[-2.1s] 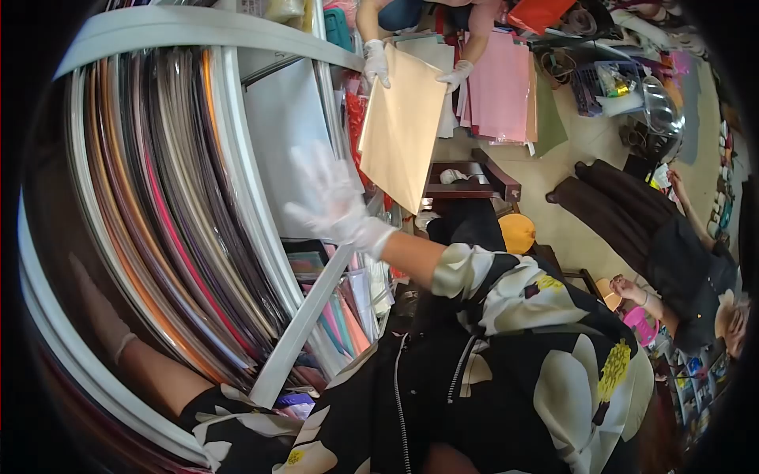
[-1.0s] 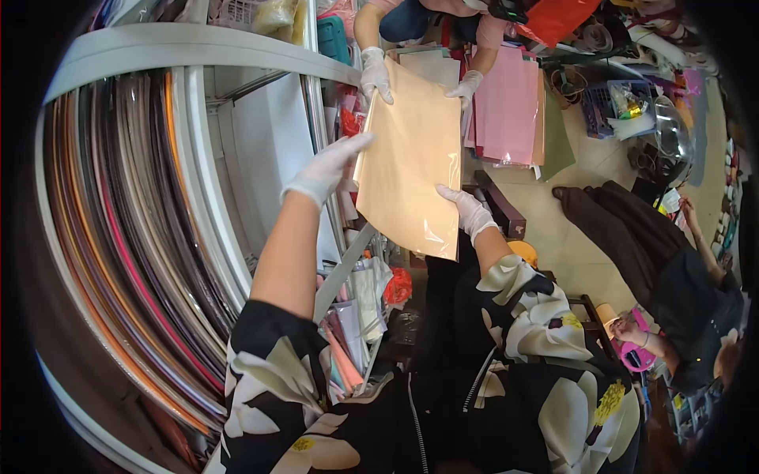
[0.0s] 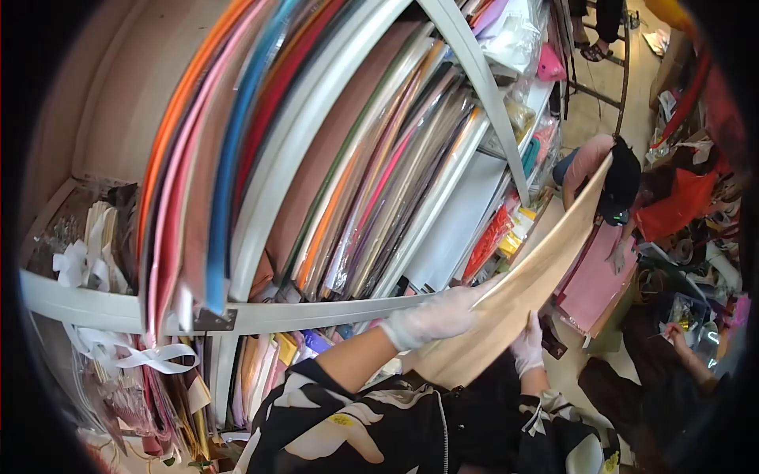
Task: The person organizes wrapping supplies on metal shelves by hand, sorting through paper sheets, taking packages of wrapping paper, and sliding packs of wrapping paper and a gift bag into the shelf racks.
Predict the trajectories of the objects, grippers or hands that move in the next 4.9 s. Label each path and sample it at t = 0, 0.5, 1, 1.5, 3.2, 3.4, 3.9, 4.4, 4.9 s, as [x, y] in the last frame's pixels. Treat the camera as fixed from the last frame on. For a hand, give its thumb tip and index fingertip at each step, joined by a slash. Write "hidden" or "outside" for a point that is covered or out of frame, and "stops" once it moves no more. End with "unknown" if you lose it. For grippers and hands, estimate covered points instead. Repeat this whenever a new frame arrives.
beige wrapping paper pack: [522, 290] [468, 255] [414, 245] [371, 259] hidden [348, 234] [337, 229] [338, 210] [335, 207]
left hand: [479, 313]/[502, 276] [368, 358]/[368, 308] [360, 338]/[359, 292] [272, 317]/[306, 285] unknown
right hand: [534, 310]/[520, 302] [542, 234]/[534, 214] [485, 171]/[481, 151] [409, 88]/[407, 90] unknown

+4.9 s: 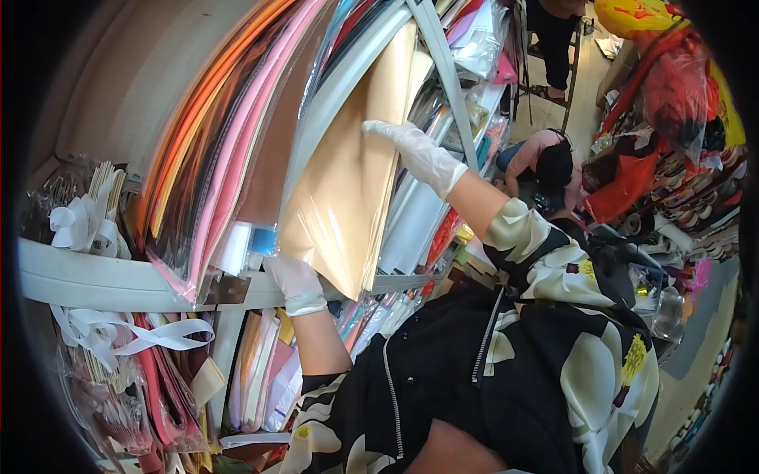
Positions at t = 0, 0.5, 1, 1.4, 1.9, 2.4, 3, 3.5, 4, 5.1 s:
beige wrapping paper pack: [344, 178] [317, 193] [322, 153] hidden hidden hidden hidden hidden hidden hidden
orange wrapping paper pack: [190, 101] [190, 101] [190, 101] [190, 101] [190, 101] [190, 101] [190, 101] [190, 101] [190, 101] [174, 132]
left hand: [277, 233]/[282, 221] [266, 234]/[280, 218] [276, 248]/[289, 228] [294, 245]/[302, 229] [309, 271]/[310, 240] [288, 335]/[284, 312] [268, 349]/[268, 333] [269, 351]/[273, 335] [275, 346]/[276, 330] [276, 350]/[264, 329]
right hand: [373, 128]/[367, 130] [337, 100]/[331, 102] [321, 103]/[309, 104] [326, 129]/[326, 139] [211, 80]/[207, 56] [191, 128]/[163, 110] [181, 120]/[175, 102] [171, 147]/[164, 133] [174, 139]/[163, 144] [169, 114]/[157, 123]

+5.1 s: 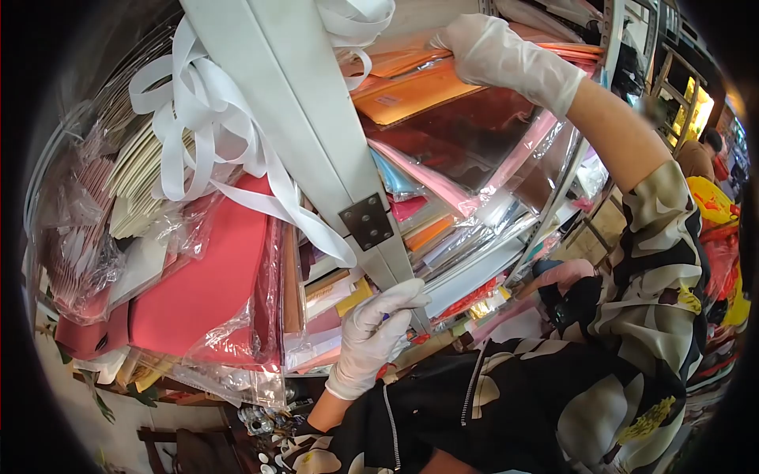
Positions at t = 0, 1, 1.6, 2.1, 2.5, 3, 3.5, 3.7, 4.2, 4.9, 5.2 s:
orange wrapping paper pack: [415, 62] [460, 50] [485, 26] [607, 242] [608, 326] [573, 315] [550, 268] [530, 267] [510, 249] [500, 217] [505, 211]
left hand: [410, 315]/[414, 288] [466, 213]/[443, 170] [467, 224]/[446, 174] [544, 229]/[587, 226] [615, 286]/[623, 254] [573, 277]/[584, 256] [521, 243]/[529, 218] [490, 244]/[499, 222] [445, 221]/[466, 221] [442, 215]/[435, 199] [443, 204]/[443, 193]
right hand: [466, 54]/[432, 44] [484, 82]/[457, 67] [562, 10]/outside [700, 257]/[693, 204] [659, 304]/[665, 276] [637, 282]/[633, 255] [617, 227]/[613, 195] [593, 213]/[592, 182] [566, 186]/[560, 181] [543, 168]/[535, 166] [544, 166]/[534, 165]

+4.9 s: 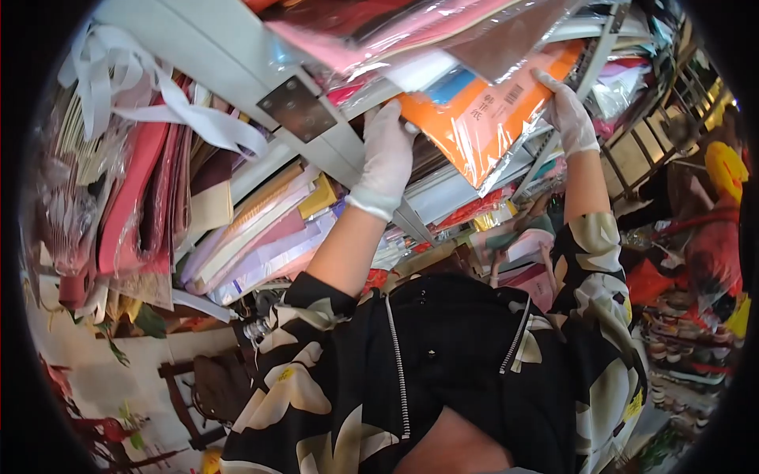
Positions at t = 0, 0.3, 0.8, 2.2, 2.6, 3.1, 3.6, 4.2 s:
orange wrapping paper pack: [486, 113] [493, 108] [420, 113] hidden hidden hidden hidden hidden
left hand: [402, 102]/[395, 85] [405, 91]/[406, 79] [427, 123]/[379, 92] [434, 229]/[455, 181] [370, 231]/[385, 144] [221, 175]/[257, 56] [191, 175]/[251, 55] [200, 160]/[254, 57]
right hand: [544, 65]/[534, 63] [545, 64]/[535, 63] [478, 56]/[469, 56] outside outside outside outside outside

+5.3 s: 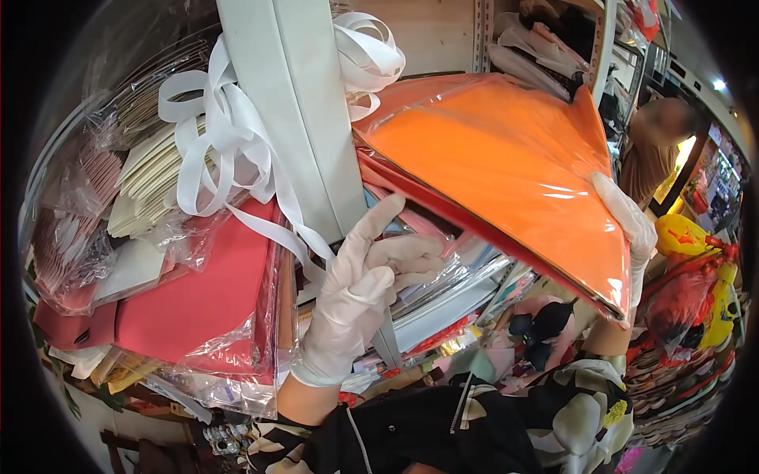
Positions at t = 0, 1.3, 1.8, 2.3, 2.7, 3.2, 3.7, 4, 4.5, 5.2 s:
bunch of orange wrapping paper packs: [504, 166] [543, 267] [541, 256] [542, 264] [549, 259] [542, 254] [549, 285] [543, 279] [536, 271] [532, 270]
left hand: [391, 271]/[394, 202] [513, 301]/[523, 294] [540, 186]/[484, 204] [432, 105]/[399, 88] [462, 128]/[410, 109] [453, 71]/[427, 62] [538, 173]/[518, 177] [530, 283]/[520, 266] [487, 315]/[488, 301] [498, 317]/[475, 270]
right hand: [600, 213]/[605, 181] [618, 286]/[600, 261] [616, 287]/[594, 263] [615, 289]/[597, 262] [618, 292]/[599, 270] [603, 291]/[584, 269] [598, 295]/[574, 275] [577, 297]/[553, 281] [553, 310]/[535, 291] [543, 318]/[530, 293]

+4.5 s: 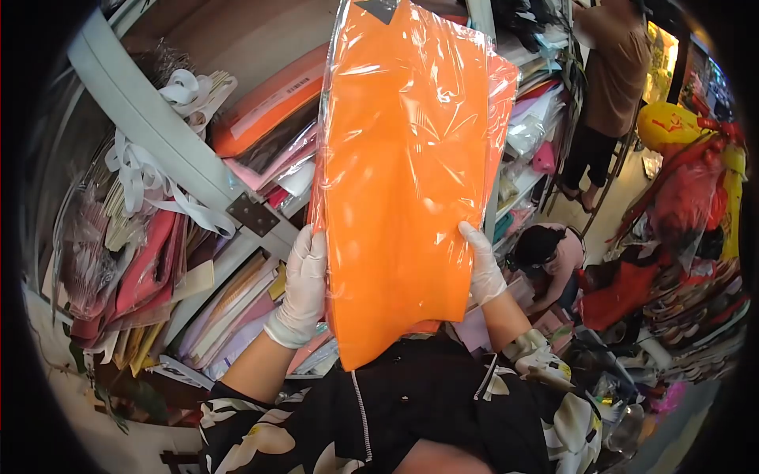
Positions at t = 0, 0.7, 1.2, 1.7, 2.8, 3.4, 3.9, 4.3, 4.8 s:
bunch of orange wrapping paper packs: [406, 184] [410, 184] [417, 184] [429, 204] [458, 240] [436, 218] [408, 220] [407, 218] [390, 210]
left hand: [320, 233]/[336, 223] [335, 234]/[330, 198] [379, 256]/[383, 237] [393, 299]/[398, 277] [426, 217]/[430, 224] [392, 177]/[401, 187] [355, 193]/[363, 195] [326, 220]/[349, 219] [319, 220]/[328, 210]
right hand: [463, 224]/[446, 208] [460, 236]/[450, 213] [473, 265]/[468, 235] [481, 278]/[480, 254] [484, 263]/[483, 245] [481, 226]/[472, 208] [448, 210]/[441, 197] [457, 169]/[447, 163] [446, 155]/[437, 151]

